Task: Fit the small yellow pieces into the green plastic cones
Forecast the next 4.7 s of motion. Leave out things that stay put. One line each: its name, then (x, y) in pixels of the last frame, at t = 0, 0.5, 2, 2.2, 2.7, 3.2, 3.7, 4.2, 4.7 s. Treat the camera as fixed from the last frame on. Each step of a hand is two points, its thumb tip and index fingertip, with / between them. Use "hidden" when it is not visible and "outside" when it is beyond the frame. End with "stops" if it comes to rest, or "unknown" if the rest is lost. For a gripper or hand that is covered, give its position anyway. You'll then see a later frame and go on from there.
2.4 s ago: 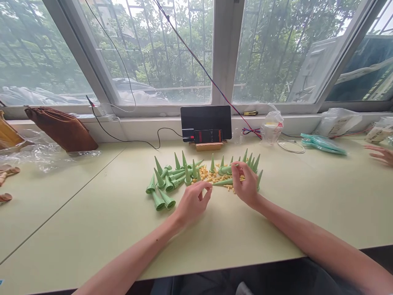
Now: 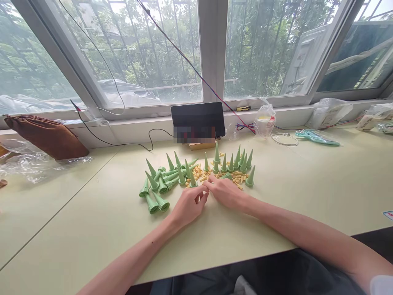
green plastic cone: hidden hidden (208, 192) (208, 192) (210, 190) (208, 189) (200, 181) (201, 183) (203, 184)
left hand: (206, 194)/(209, 197) (206, 195)/(210, 198) (211, 199)/(206, 201) (212, 200)/(207, 200) (211, 199)/(213, 192) (210, 197)/(211, 193) (207, 189)/(201, 188) (208, 190)/(203, 189) (209, 193)/(204, 191)
right hand: (217, 188)/(212, 191) (217, 188)/(213, 191) (217, 180)/(212, 179) (217, 178)/(212, 178) (218, 177)/(212, 176) (218, 175)/(214, 172) (214, 179)/(208, 175) (212, 185)/(203, 180) (212, 184)/(206, 182)

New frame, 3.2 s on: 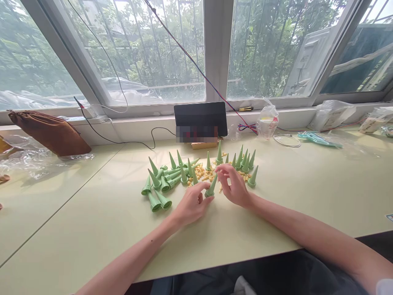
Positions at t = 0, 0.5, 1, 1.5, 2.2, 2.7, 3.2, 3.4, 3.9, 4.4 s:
green plastic cone: (211, 188) (203, 180) (204, 181) (206, 183) stops
left hand: (211, 196)/(212, 192) (209, 188)/(203, 187) (209, 189)/(205, 188) (211, 192)/(206, 190) (213, 196)/(206, 196) (213, 195)/(207, 194) stops
right hand: (220, 175)/(216, 171) (215, 179)/(210, 175) (213, 184)/(205, 179) (213, 184)/(207, 182) (213, 184)/(211, 183) (213, 184)/(211, 182) (213, 184)/(212, 183) (213, 184)/(212, 183) (213, 181)/(211, 183) (213, 177)/(211, 180)

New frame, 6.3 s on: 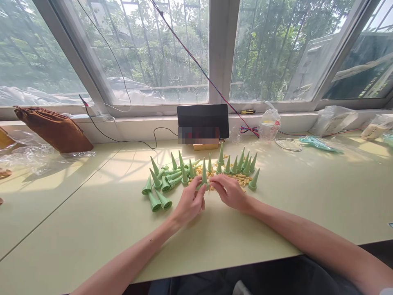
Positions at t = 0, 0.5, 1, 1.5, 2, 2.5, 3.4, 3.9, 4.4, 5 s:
right hand: (214, 184)/(210, 186) (213, 184)/(210, 187) (213, 183)/(211, 184) (212, 185)/(210, 183) (214, 183)/(218, 192) (215, 182)/(220, 191) (214, 183)/(221, 191) (213, 185)/(221, 192) (213, 184)/(217, 192) (212, 185)/(220, 194)

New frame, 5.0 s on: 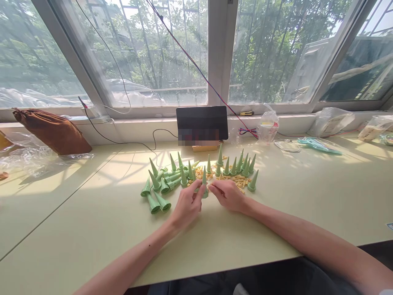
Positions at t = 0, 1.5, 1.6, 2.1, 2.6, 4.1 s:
green plastic cone: (204, 183) (207, 189) (207, 189) (205, 189) (206, 189) (208, 192)
left hand: (206, 187)/(208, 191) (210, 191)/(207, 197) (210, 192)/(206, 197) (208, 187)/(206, 197) (209, 191)/(207, 197) (210, 195)/(203, 201)

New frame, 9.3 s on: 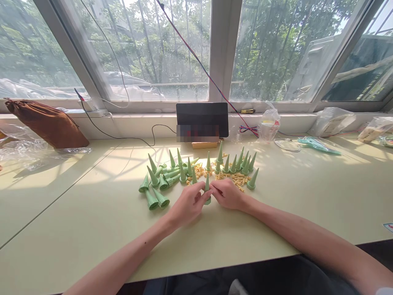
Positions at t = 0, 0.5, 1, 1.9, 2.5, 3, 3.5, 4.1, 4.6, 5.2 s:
left hand: (210, 193)/(201, 199) (210, 192)/(202, 199) (210, 192)/(200, 199) (210, 185)/(206, 195) (209, 187)/(205, 195) (209, 190)/(207, 196) (212, 192)/(211, 196) stops

